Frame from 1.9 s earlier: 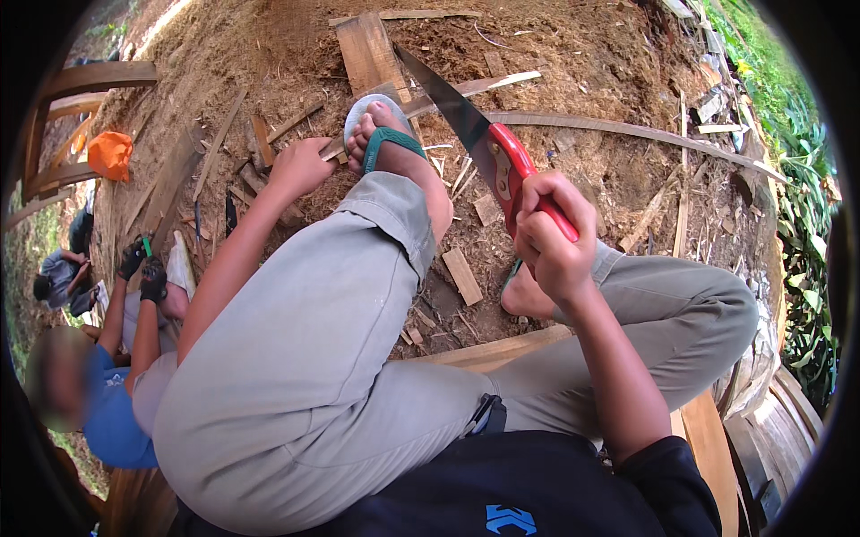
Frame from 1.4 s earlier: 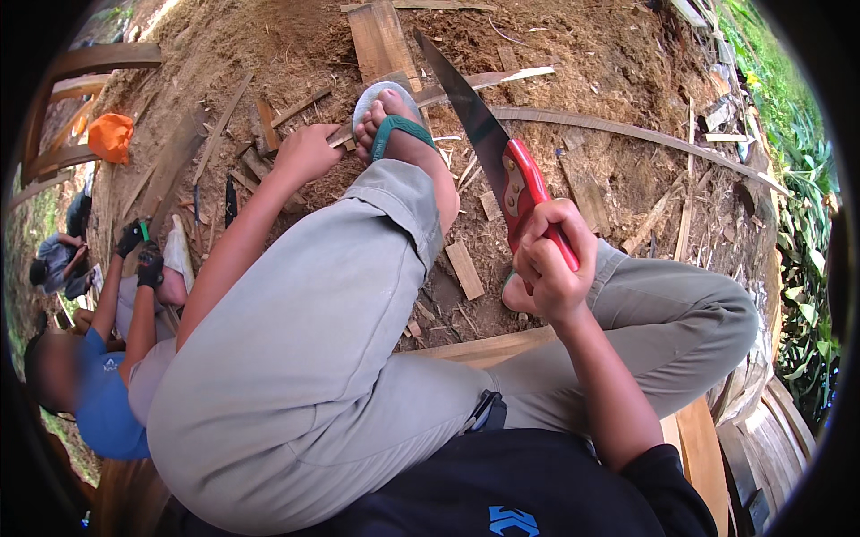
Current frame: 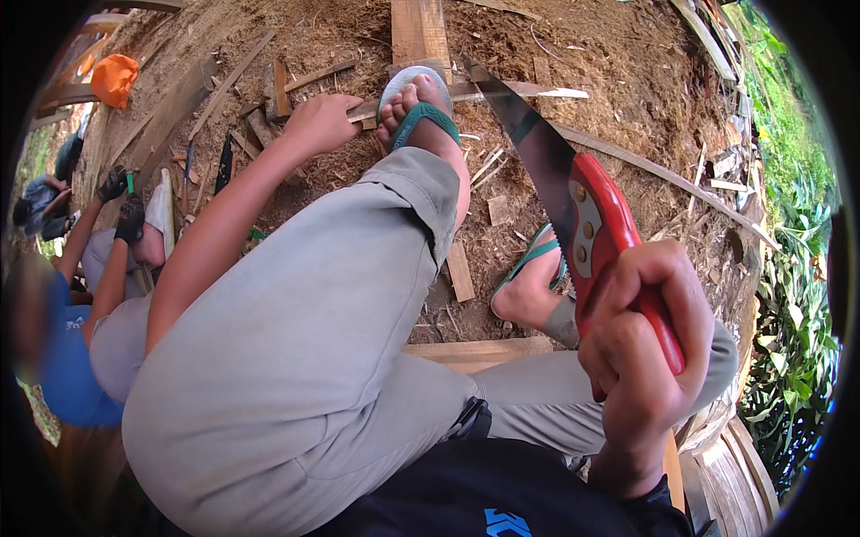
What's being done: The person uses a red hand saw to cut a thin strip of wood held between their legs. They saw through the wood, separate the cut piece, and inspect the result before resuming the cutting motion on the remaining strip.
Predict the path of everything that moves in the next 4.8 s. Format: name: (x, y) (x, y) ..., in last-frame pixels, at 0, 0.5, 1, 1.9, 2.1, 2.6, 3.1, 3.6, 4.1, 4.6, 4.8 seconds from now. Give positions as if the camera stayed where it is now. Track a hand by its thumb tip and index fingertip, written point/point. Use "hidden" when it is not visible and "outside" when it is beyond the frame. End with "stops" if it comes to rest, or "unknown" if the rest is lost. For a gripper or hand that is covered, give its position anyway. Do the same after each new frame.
red-handled hand saw: (564, 181) (564, 178) (533, 155) (526, 182) (539, 221) (559, 198) (586, 177) (549, 142) (566, 164) (603, 190) (554, 135)
right hand: (611, 294)/(608, 279) (606, 279)/(600, 266) (554, 253)/(553, 245) (541, 289)/(535, 279) (559, 335)/(554, 327) (594, 293)/(596, 287) (633, 250)/(634, 244) (598, 231)/(600, 218) (613, 263)/(609, 248) (643, 262)/(648, 250) (587, 217)/(588, 207)

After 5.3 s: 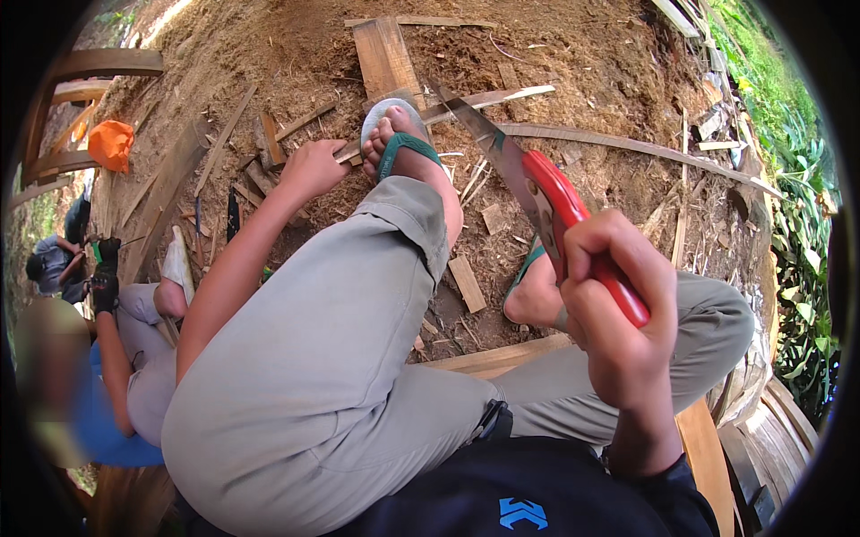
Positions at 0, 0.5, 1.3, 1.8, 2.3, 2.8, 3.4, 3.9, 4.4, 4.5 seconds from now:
red-handled hand saw: (525, 168) (553, 191) (553, 178) (501, 133) (604, 189) (538, 216) (528, 219) (529, 227) (499, 181) (508, 185)
right hand: (577, 266)/(572, 255) (588, 289)/(586, 279) (596, 291)/(592, 281) (534, 232)/(530, 224) (630, 331)/(632, 318) (558, 333)/(554, 328) (554, 335)/(548, 329) (562, 347)/(555, 340) (543, 295)/(532, 280) (544, 297)/(533, 284)

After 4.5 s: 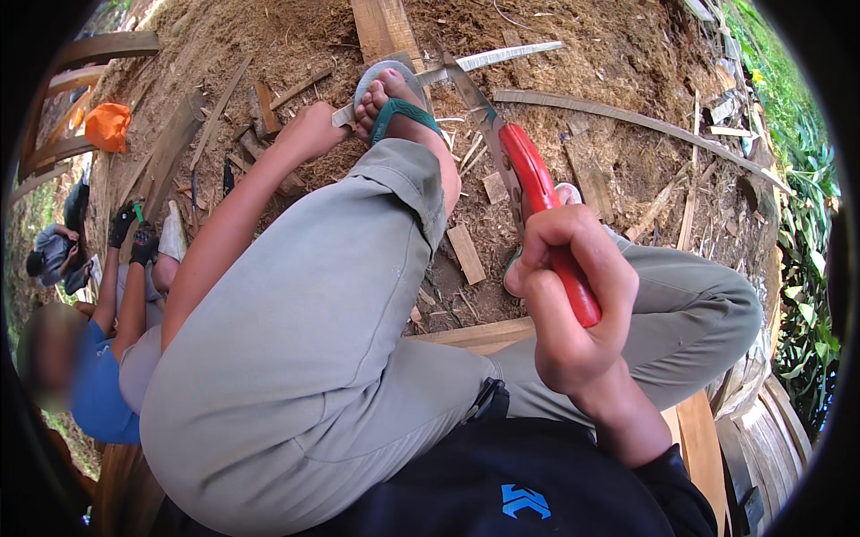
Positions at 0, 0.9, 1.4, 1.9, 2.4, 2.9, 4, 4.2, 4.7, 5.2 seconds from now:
red-handled hand saw: (508, 145) (499, 182) (497, 146) (522, 183) (484, 130) (503, 143) (503, 171) (507, 128) (511, 153) (550, 198)
right hand: (545, 269)/(534, 254) (516, 297)/(505, 284) (521, 267)/(517, 255) (548, 312)/(542, 309) (543, 243)/(532, 227) (552, 253)/(546, 238) (546, 291)/(538, 281) (546, 237)/(542, 224) (577, 260)/(573, 247) (581, 304)/(577, 294)

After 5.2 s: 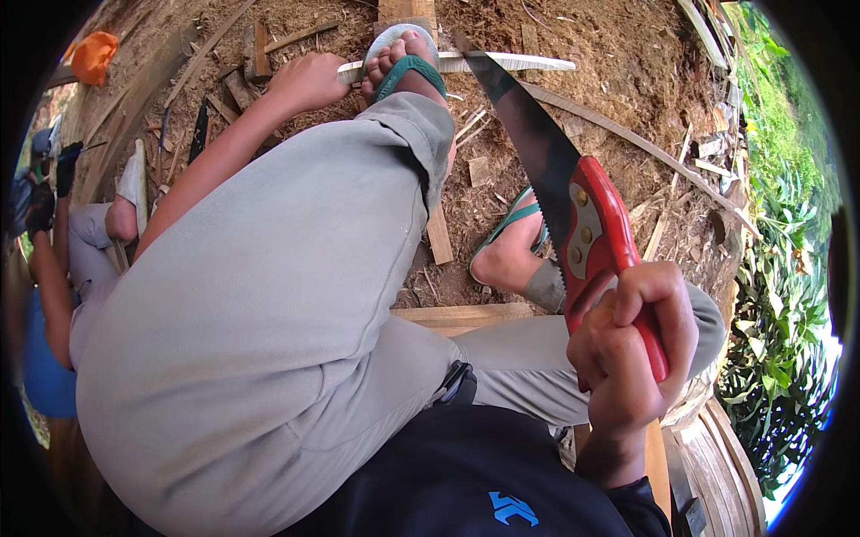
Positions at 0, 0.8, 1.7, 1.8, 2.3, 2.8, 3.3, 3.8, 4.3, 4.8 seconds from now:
red-handled hand saw: (571, 181) (522, 127) (550, 132) (556, 137) (540, 152) (545, 214) (551, 163) (521, 76) (510, 160) (571, 99)
right hand: (586, 289)/(586, 278) (548, 238)/(545, 225) (597, 224)/(592, 213) (595, 225)/(590, 217) (568, 272)/(569, 258) (552, 360)/(558, 356) (571, 276)/(570, 264) (525, 141)/(523, 134) (506, 257)/(508, 250) (576, 176)/(576, 167)

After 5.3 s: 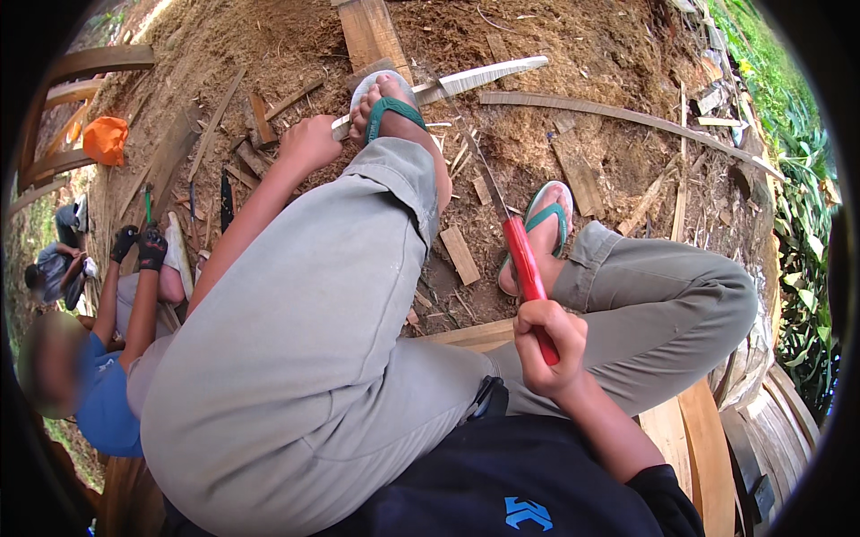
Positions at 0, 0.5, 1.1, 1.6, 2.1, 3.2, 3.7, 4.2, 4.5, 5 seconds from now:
red-handled hand saw: (511, 222) (462, 99) (497, 173) (794, 277) hidden outside outside outside outside outside
thin curved wood strip: (434, 90) (436, 90) (433, 93) (436, 80) (285, 44) (356, 32) (343, 78) hidden hidden hidden
left hand: (332, 138)/(331, 133) (336, 140)/(335, 135) (331, 141)/(332, 135) (335, 134)/(341, 120) (208, 132)/(197, 122) (311, 146)/(301, 138) (300, 172)/(285, 166) (112, 120)/(90, 122) unknown
right hand: (522, 327)/(519, 318) (509, 161)/(504, 152) (534, 287)/(527, 281) (707, 417)/(717, 431) (756, 393)/(764, 406) (716, 139)/(729, 105) (710, 113)/(721, 95) (608, 90)/(602, 76) (559, 91)/(546, 71) (532, 97)/(523, 80)

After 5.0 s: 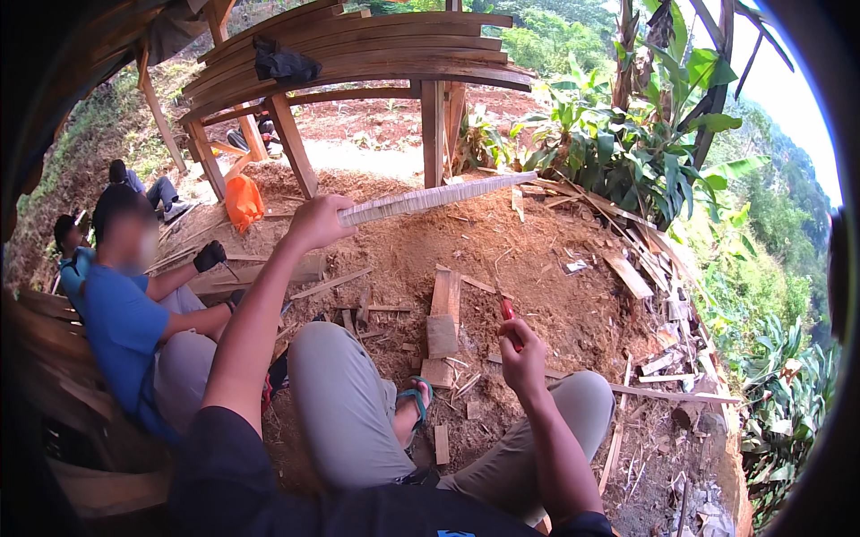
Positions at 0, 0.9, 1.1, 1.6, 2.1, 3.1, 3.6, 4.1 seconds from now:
thin curved wood strip: (429, 197) (420, 219) (420, 215) (419, 214) (419, 205) (401, 203) stops
left hand: (355, 234)/(350, 210) (348, 245)/(358, 220) (348, 243)/(357, 221) (357, 244)/(357, 224) (365, 241)/(359, 226) (361, 233)/(344, 254) (362, 239)/(344, 255) (363, 259)/(346, 257)

